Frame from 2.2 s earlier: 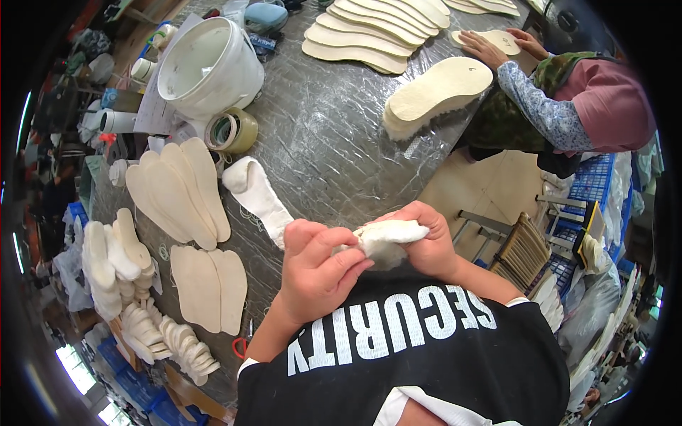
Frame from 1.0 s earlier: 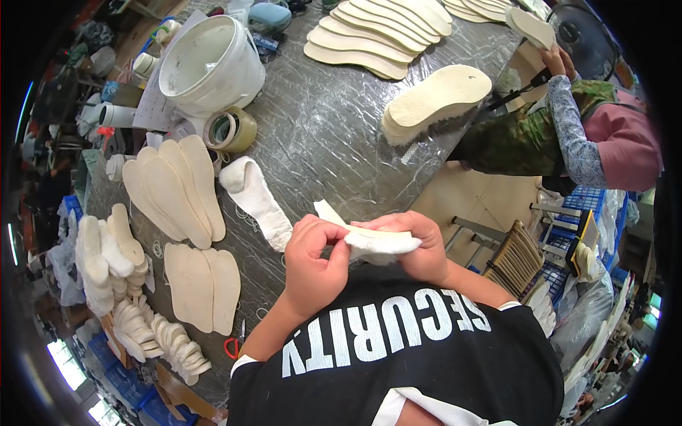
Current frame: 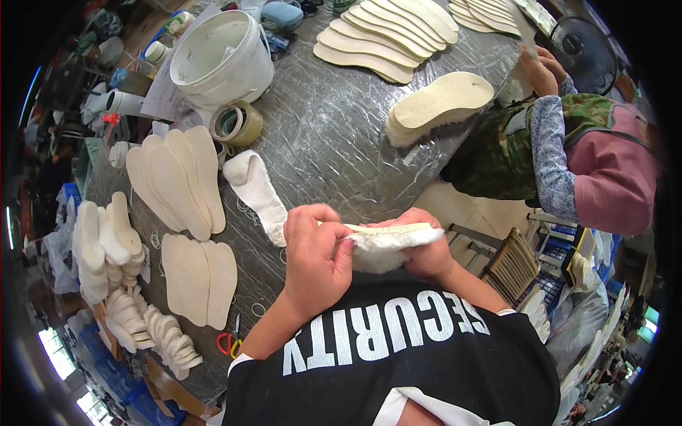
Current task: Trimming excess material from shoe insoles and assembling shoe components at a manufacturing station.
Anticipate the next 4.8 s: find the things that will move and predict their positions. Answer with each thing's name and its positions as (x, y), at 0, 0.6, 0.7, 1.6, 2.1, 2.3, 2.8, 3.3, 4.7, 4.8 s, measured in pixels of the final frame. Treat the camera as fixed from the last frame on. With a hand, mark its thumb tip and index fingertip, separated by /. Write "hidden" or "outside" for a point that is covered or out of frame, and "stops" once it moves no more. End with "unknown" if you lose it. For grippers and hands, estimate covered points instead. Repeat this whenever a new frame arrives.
cream fleece-lined insole: (384, 241) (374, 255) (378, 260) (380, 226) (366, 228) (367, 227) (348, 218) (360, 198) (355, 211) (359, 211)
left hand: (347, 237)/(342, 235) (339, 256)/(334, 253) (338, 260)/(333, 257) (343, 247)/(340, 236) (340, 235)/(334, 229) (343, 231)/(341, 223) (320, 206)/(319, 209) (371, 239)/(364, 204) (362, 235)/(345, 205) (359, 229)/(342, 205)
right hand: (395, 245)/(392, 230) (380, 259)/(372, 242) (381, 272)/(372, 252) (378, 235)/(382, 214) (373, 232)/(374, 201) (372, 233)/(371, 205) (356, 220)/(347, 201) (366, 205)/(365, 194) (374, 208)/(376, 192) (380, 207)/(386, 189)

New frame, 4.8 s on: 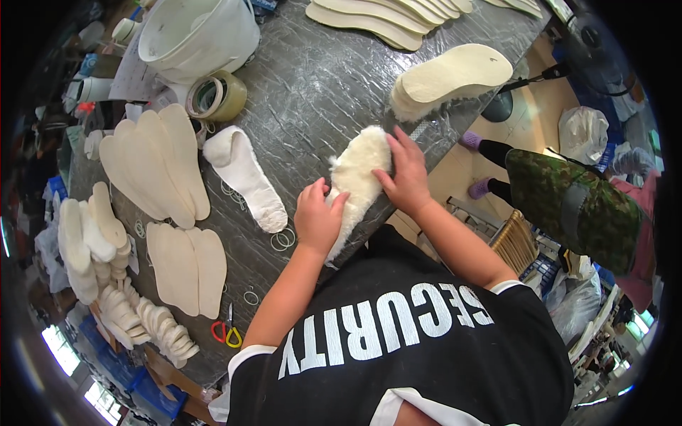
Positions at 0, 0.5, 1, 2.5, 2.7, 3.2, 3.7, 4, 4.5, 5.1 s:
cream fleece-lined insole: (356, 186) (368, 196) (365, 204) (342, 192) (328, 205) (302, 234) (307, 259) (323, 253) (322, 259) (327, 259)
left hand: (356, 208)/(338, 182) (350, 198)/(348, 188) (344, 209)/(349, 202) (336, 232)/(328, 225) (314, 244)/(318, 244) (284, 280)/(288, 275) (295, 292)/(304, 295) (313, 295)/(315, 291) (319, 281)/(326, 276) (314, 276)/(323, 274)
right hand: (379, 181)/(385, 161) (388, 180)/(399, 159) (370, 204)/(356, 182) (361, 222)/(332, 205) (348, 236)/(321, 220) (314, 265)/(298, 246) (329, 285)/(300, 272) (339, 278)/(313, 268) (334, 270)/(326, 220) (348, 289)/(324, 220)

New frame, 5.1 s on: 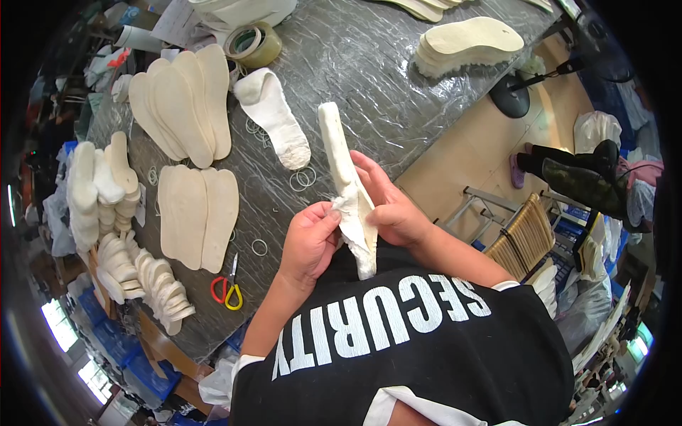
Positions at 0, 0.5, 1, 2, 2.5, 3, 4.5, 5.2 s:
cream fleece-lined insole: (350, 192) (349, 196) (348, 202) (344, 194) (342, 202) (365, 178) (344, 160) (362, 183)
left hand: (334, 211)/(344, 210) (334, 225)/(336, 219) (342, 230)/(340, 227) (339, 228)/(328, 210) (335, 228)/(327, 215) (338, 218)/(322, 195) (329, 206)/(324, 200) (330, 189)/(340, 197)
right hand: (370, 222)/(348, 155) (359, 221)/(349, 166) (361, 229)/(348, 176) (355, 234)/(347, 177) (353, 212)/(357, 169) (358, 202)/(352, 175) (352, 224)/(345, 213) (370, 204)/(342, 188)

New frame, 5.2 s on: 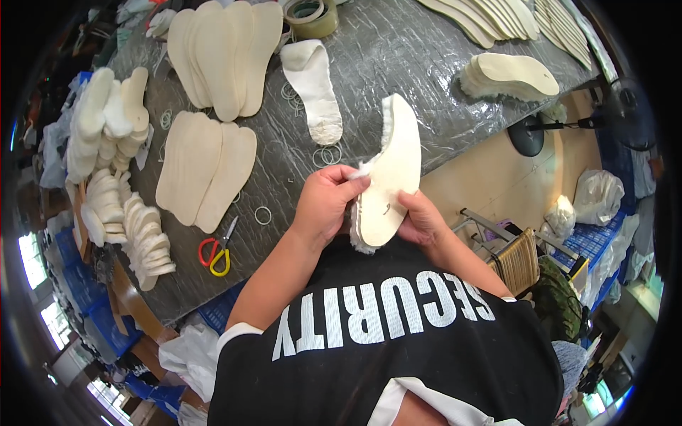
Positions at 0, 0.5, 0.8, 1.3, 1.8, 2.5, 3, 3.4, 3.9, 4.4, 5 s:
cream fleece-lined insole: (390, 174) (403, 168) (403, 166) (397, 159) (412, 151) (419, 154) (447, 131) (457, 130) (454, 132) (447, 139) (437, 143)
red and yellow scissors: (221, 248) (221, 248) (221, 248) (221, 248) (221, 243) (257, 254) (385, 188) (402, 186) (403, 191) (394, 195) (379, 196)
left hand: (358, 171)/(364, 182) (345, 174)/(350, 177) (351, 180)/(354, 179) (342, 176)/(343, 169) (303, 213)/(317, 204) (315, 253)/(320, 223) (378, 210)/(368, 175) (390, 206)/(380, 179) (392, 210)/(383, 192) (386, 209)/(377, 195) (368, 212)/(363, 188)
right hand: (395, 194)/(366, 174) (397, 196)/(375, 173) (391, 192)/(379, 171) (395, 192)/(375, 172) (403, 170)/(383, 158) (422, 158)/(396, 145) (430, 139)/(410, 119) (451, 142)/(429, 116) (448, 144)/(426, 118) (432, 148)/(417, 122) (415, 153)/(405, 123)

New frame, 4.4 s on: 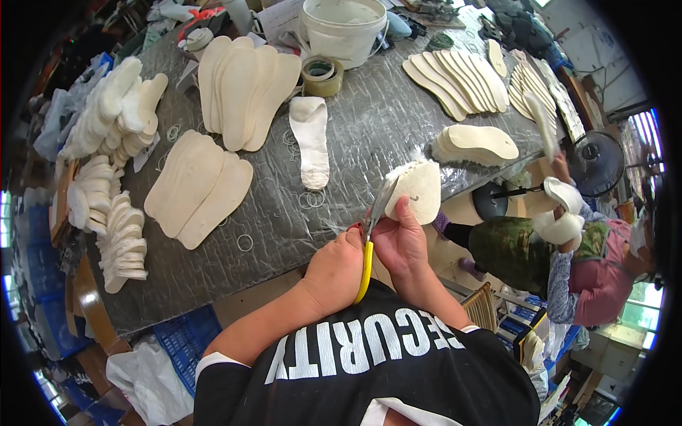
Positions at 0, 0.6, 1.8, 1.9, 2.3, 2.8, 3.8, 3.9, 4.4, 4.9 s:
red and yellow scissors: (368, 234) (352, 235) (349, 239) (349, 239) (346, 237) (344, 241) (340, 246) stops
left hand: (359, 247)/(352, 236) (343, 248)/(340, 228) (345, 258)/(339, 239) (342, 258)/(339, 241) (349, 260)/(340, 237) (341, 263)/(334, 244) (335, 262)/(332, 240) (334, 266)/(331, 243) (338, 270)/(333, 247) (340, 270)/(335, 249)
right hand: (403, 196)/(392, 177) (388, 199)/(382, 176) (377, 205)/(385, 178) (378, 206)/(387, 178) (375, 208)/(385, 179) (373, 211)/(382, 179) (369, 222)/(380, 183) (368, 225)/(381, 183) (370, 230)/(383, 186) (367, 237)/(380, 188)

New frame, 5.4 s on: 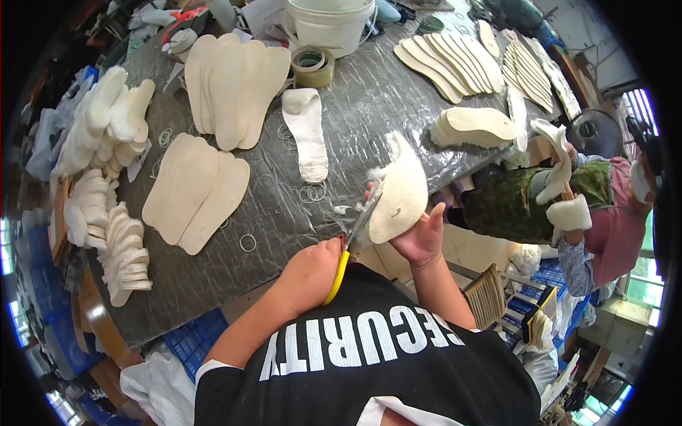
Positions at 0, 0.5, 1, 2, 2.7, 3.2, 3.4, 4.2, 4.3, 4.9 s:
cream fleece-lined insole: (400, 192) (423, 188) (406, 203) (475, 200) (488, 194) (481, 189) (480, 189) (472, 189) hidden hidden
red and yellow scissors: (346, 247) (333, 249) (323, 230) (393, 214) (398, 231) (396, 231) (398, 232) (390, 234) stops
left hand: (340, 260)/(334, 247) (328, 267)/(333, 240) (357, 263)/(377, 247) (424, 242)/(433, 223) (394, 239)/(389, 222) (391, 239)/(385, 219) (393, 240)/(386, 221) (385, 239)/(383, 223) (384, 241)/(381, 224) (380, 255)/(381, 230)
right hand: (422, 211)/(387, 171) (410, 209)/(401, 177) (521, 238)/(514, 211) (484, 217)/(495, 178) (478, 211)/(465, 175) (468, 208)/(457, 173) (467, 208)/(454, 172) (455, 208)/(450, 172) unknown

